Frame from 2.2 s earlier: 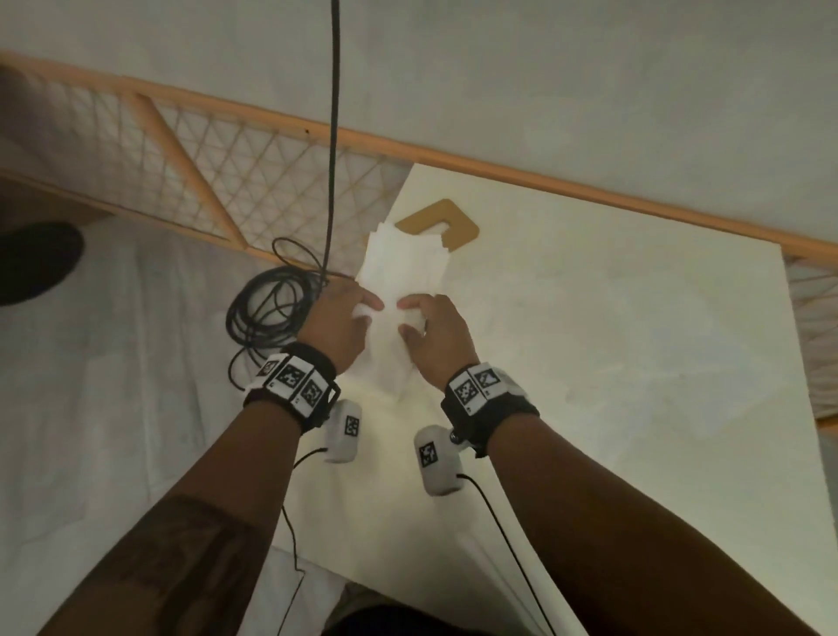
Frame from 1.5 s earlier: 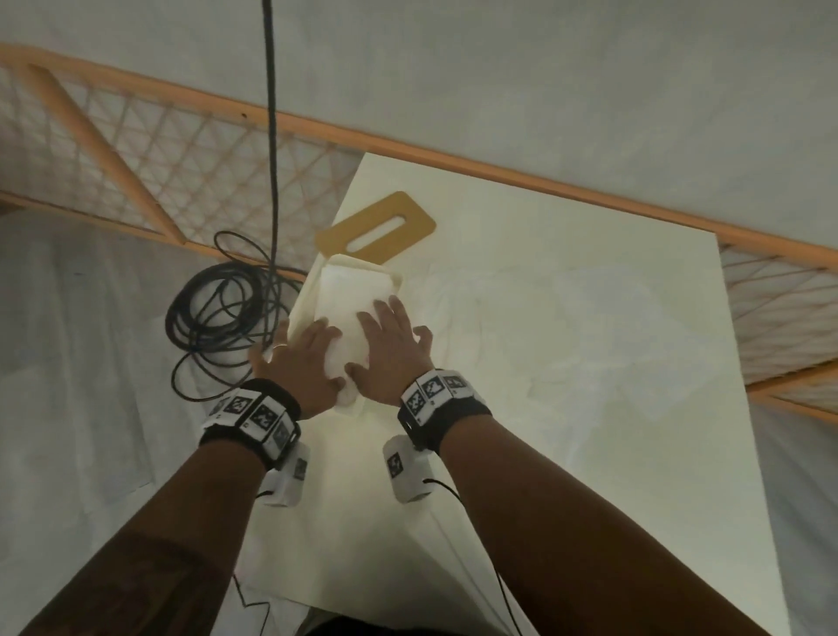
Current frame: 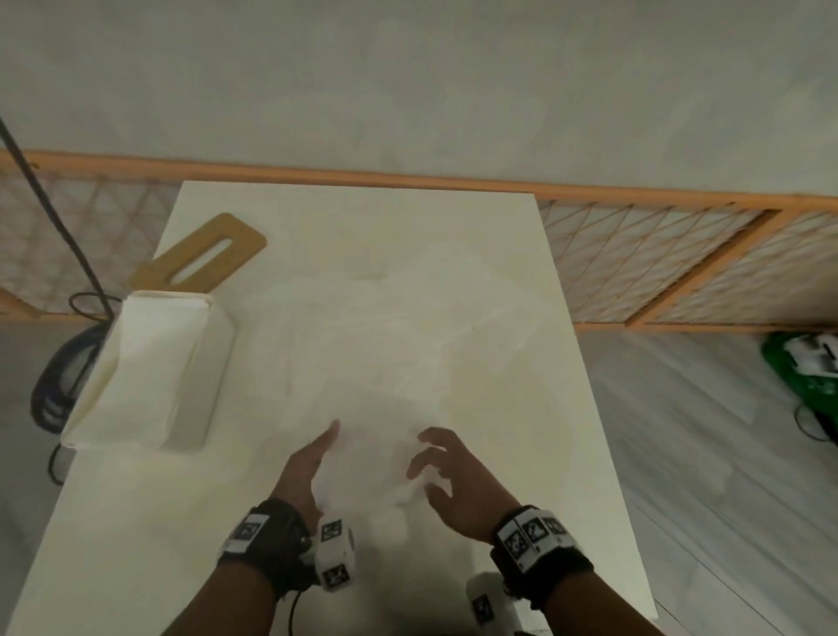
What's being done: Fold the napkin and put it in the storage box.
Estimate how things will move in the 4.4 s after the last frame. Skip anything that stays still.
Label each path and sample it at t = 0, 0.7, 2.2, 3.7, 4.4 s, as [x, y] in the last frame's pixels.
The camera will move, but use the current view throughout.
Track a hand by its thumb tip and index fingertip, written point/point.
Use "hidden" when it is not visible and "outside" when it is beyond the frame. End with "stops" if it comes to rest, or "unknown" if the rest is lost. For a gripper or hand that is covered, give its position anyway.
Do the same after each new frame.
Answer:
white paper napkin: [371, 459] [393, 453] [395, 529] stops
white paper napkin: hidden hidden [373, 402] [388, 451] [411, 444]
left hand: [344, 423]/[380, 436] [362, 440]/[378, 440] [336, 483]/[356, 489] [374, 435]/[375, 415] [372, 427]/[371, 415]
right hand: [432, 487]/[411, 475] [423, 452]/[413, 454] [427, 420]/[427, 419] [429, 429]/[409, 464] [475, 372]/[432, 407]

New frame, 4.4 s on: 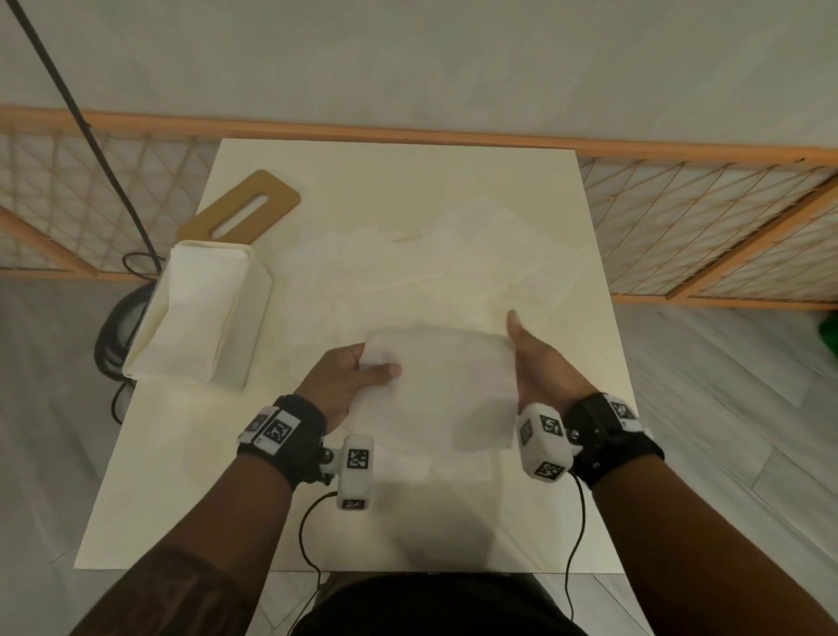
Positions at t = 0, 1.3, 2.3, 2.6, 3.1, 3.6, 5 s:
white paper napkin: [437, 391] [428, 450] [426, 448] [415, 452] stops
white paper napkin: hidden hidden hidden [411, 350] [393, 350] [390, 345] [417, 387]
left hand: [400, 372]/[400, 362] [375, 436]/[382, 438] [368, 429]/[381, 421] [370, 430]/[383, 421] [375, 436]/[380, 422] [376, 428]/[379, 417] [361, 370]/[370, 363]
right hand: [503, 321]/[459, 355] [484, 455]/[474, 444] [478, 452]/[481, 432] [439, 383]/[441, 375] [407, 351]/[406, 357] [398, 342]/[399, 345] [474, 375]/[463, 358]

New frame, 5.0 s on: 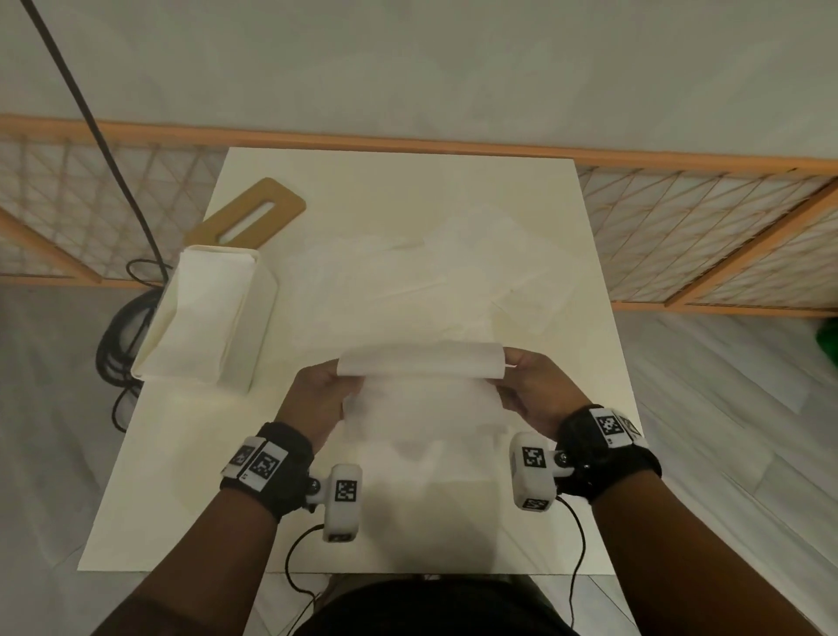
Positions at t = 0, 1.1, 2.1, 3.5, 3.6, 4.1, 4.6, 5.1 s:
white paper napkin: [423, 387] [427, 444] [426, 458] [426, 458] [426, 458] [426, 458] hidden hidden
white paper napkin: hidden [411, 357] [393, 352] [419, 369] [429, 372] [454, 393] [440, 449] [437, 454]
left hand: [367, 371]/[376, 364] [373, 436]/[387, 426] [396, 460]/[388, 433] [367, 361]/[377, 353] [372, 361]/[378, 356] [389, 388]/[399, 373] [378, 422]/[392, 424] [382, 448]/[390, 434]
right hand: [478, 376]/[467, 360] [483, 441]/[477, 429] [415, 383]/[411, 387] [475, 371]/[467, 368] [482, 375]/[475, 369] [514, 385]/[496, 373] [493, 444]/[487, 436] [495, 453]/[482, 442]

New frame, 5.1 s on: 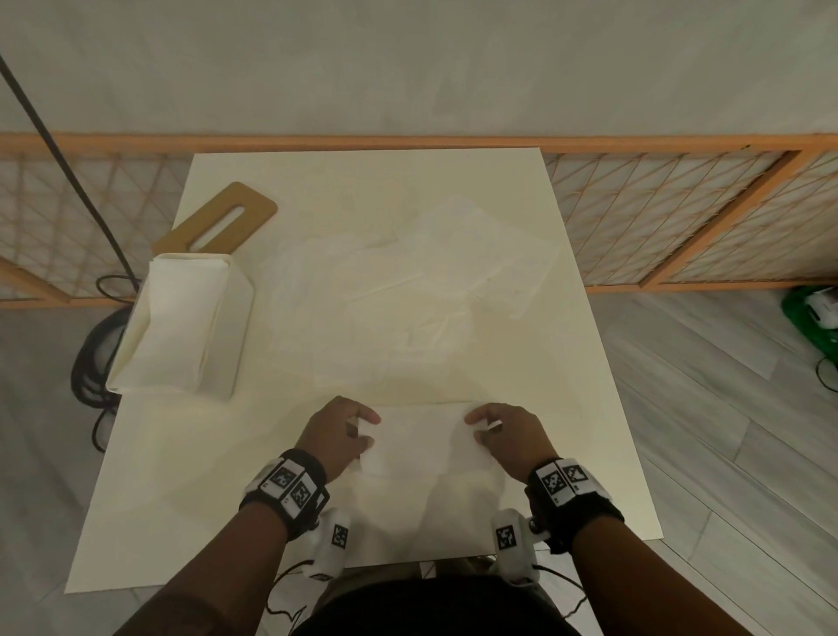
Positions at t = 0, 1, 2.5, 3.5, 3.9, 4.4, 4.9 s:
white paper napkin: [422, 441] [408, 426] [408, 426] [408, 426] [408, 426] [408, 426] hidden
white paper napkin: [386, 344] [382, 338] [378, 358] [410, 339] [423, 360] [424, 416] [420, 438]
left hand: [369, 443]/[376, 427] [375, 342]/[375, 319] [348, 351]/[363, 352] [350, 333]/[362, 327] [348, 329]/[373, 340] [370, 412]/[379, 403] [373, 447]/[376, 429]
right hand: [481, 437]/[468, 428] [471, 419]/[469, 419] [421, 347]/[431, 358] [469, 343]/[455, 336] [495, 354]/[464, 340] [477, 414]/[466, 401] [471, 431]/[462, 422]

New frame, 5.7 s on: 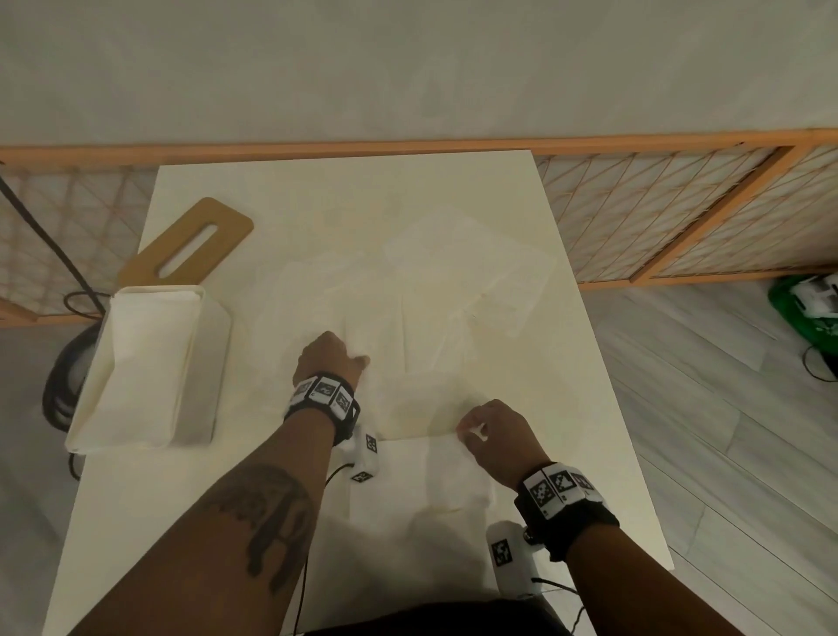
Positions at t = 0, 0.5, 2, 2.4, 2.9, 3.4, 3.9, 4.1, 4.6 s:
white paper napkin: [360, 348] [391, 350] [404, 381] [408, 404] [420, 467] [420, 481] [413, 479] stops
left hand: [365, 356]/[340, 351] [352, 335]/[361, 321] [343, 376]/[358, 355] [329, 388]/[357, 390] [366, 473]/[372, 455] [371, 499]/[373, 478] [362, 399]/[357, 375] [353, 382]/[349, 359] [350, 349]/[350, 351]
right hand: [462, 433]/[459, 434] [460, 360]/[463, 349] [463, 375]/[457, 364] [489, 387]/[457, 378] [478, 457]/[465, 440] [474, 473]/[462, 461] [414, 394]/[419, 400] [418, 411]/[421, 416] [415, 392]/[415, 412]

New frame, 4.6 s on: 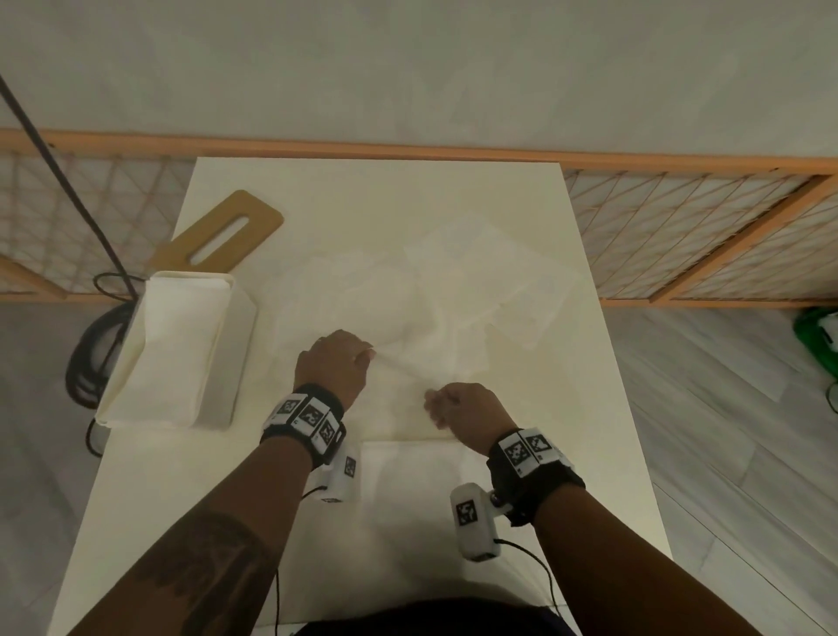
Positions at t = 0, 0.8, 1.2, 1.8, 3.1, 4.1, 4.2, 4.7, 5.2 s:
white paper napkin: [399, 370] [435, 385] [421, 376] [436, 365] [439, 408] [429, 480] stops
left hand: [370, 347]/[369, 349] [389, 351]/[401, 365] [369, 342]/[363, 337] [383, 336]/[372, 346] [373, 383]/[391, 383] [380, 489]/[384, 473] [379, 488]/[383, 471] [382, 488]/[384, 469] [394, 467]/[386, 453]
right hand: [431, 395]/[429, 414] [467, 373]/[452, 356] [470, 360]/[478, 355] [475, 357]/[472, 342] [516, 386]/[487, 390] [479, 474]/[472, 465] [481, 474]/[473, 465] [469, 453]/[474, 451] [431, 337]/[457, 325]

